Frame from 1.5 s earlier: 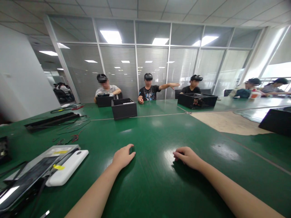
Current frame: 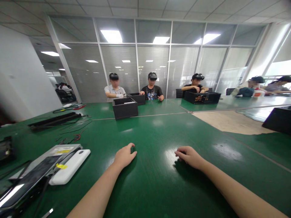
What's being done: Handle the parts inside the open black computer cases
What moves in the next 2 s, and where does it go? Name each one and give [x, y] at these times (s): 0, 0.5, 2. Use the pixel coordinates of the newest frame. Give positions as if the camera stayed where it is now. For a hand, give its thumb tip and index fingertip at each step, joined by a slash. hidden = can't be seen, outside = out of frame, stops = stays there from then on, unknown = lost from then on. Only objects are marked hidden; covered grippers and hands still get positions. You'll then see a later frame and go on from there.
right hand: [176, 153]/[178, 158] [175, 155]/[174, 155] [185, 128]/[194, 117]

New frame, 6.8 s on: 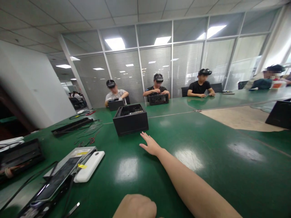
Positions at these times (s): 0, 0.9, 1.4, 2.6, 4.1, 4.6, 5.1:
left hand: outside [142, 150]/[141, 152] [143, 150]/[141, 152] [144, 150]/[143, 148] [143, 151]/[142, 148] [143, 150]/[142, 147] [143, 150]/[141, 143]
right hand: [142, 145]/[141, 135] [177, 146]/[174, 144] [182, 141]/[180, 141] [180, 144]/[179, 146] [180, 144]/[179, 147] [180, 145]/[179, 148] [178, 146]/[177, 149]

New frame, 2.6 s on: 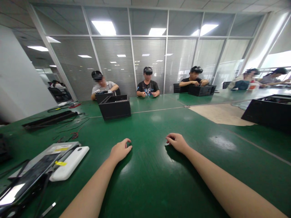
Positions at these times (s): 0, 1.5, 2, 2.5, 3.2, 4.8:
open black computer case with round fan: [201, 90] [201, 90] [201, 90] [201, 90] [201, 90] [147, 125]
left hand: [131, 146]/[131, 143] [131, 146]/[130, 144] [131, 146]/[130, 143] [130, 145]/[129, 139] [132, 132]/[127, 125] [168, 130]/[160, 123]
right hand: [168, 138]/[167, 141] [167, 139]/[166, 142] [167, 139]/[166, 142] [165, 141]/[164, 143] [161, 142]/[160, 145] [191, 133]/[185, 122]

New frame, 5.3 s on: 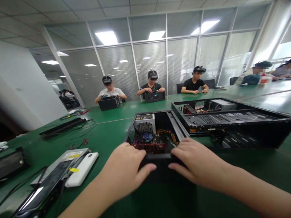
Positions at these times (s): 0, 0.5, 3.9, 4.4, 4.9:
open black computer case with round fan: [155, 145] [169, 183] [166, 196] [171, 182] [132, 141]
left hand: [154, 168]/[146, 163] [145, 145]/[145, 150] [145, 147]/[145, 150] [132, 136]/[136, 138] [96, 130]/[99, 125]

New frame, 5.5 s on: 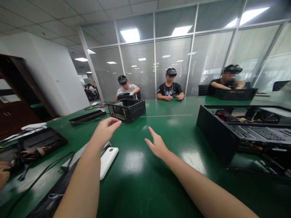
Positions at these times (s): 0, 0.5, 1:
open black computer case with drive rack: [248, 134] [289, 142] outside
left hand: [123, 124]/[122, 125] [146, 145]/[142, 148] [147, 143]/[142, 147]
right hand: [148, 140]/[151, 128] [212, 113]/[220, 114] [221, 127]/[221, 123]

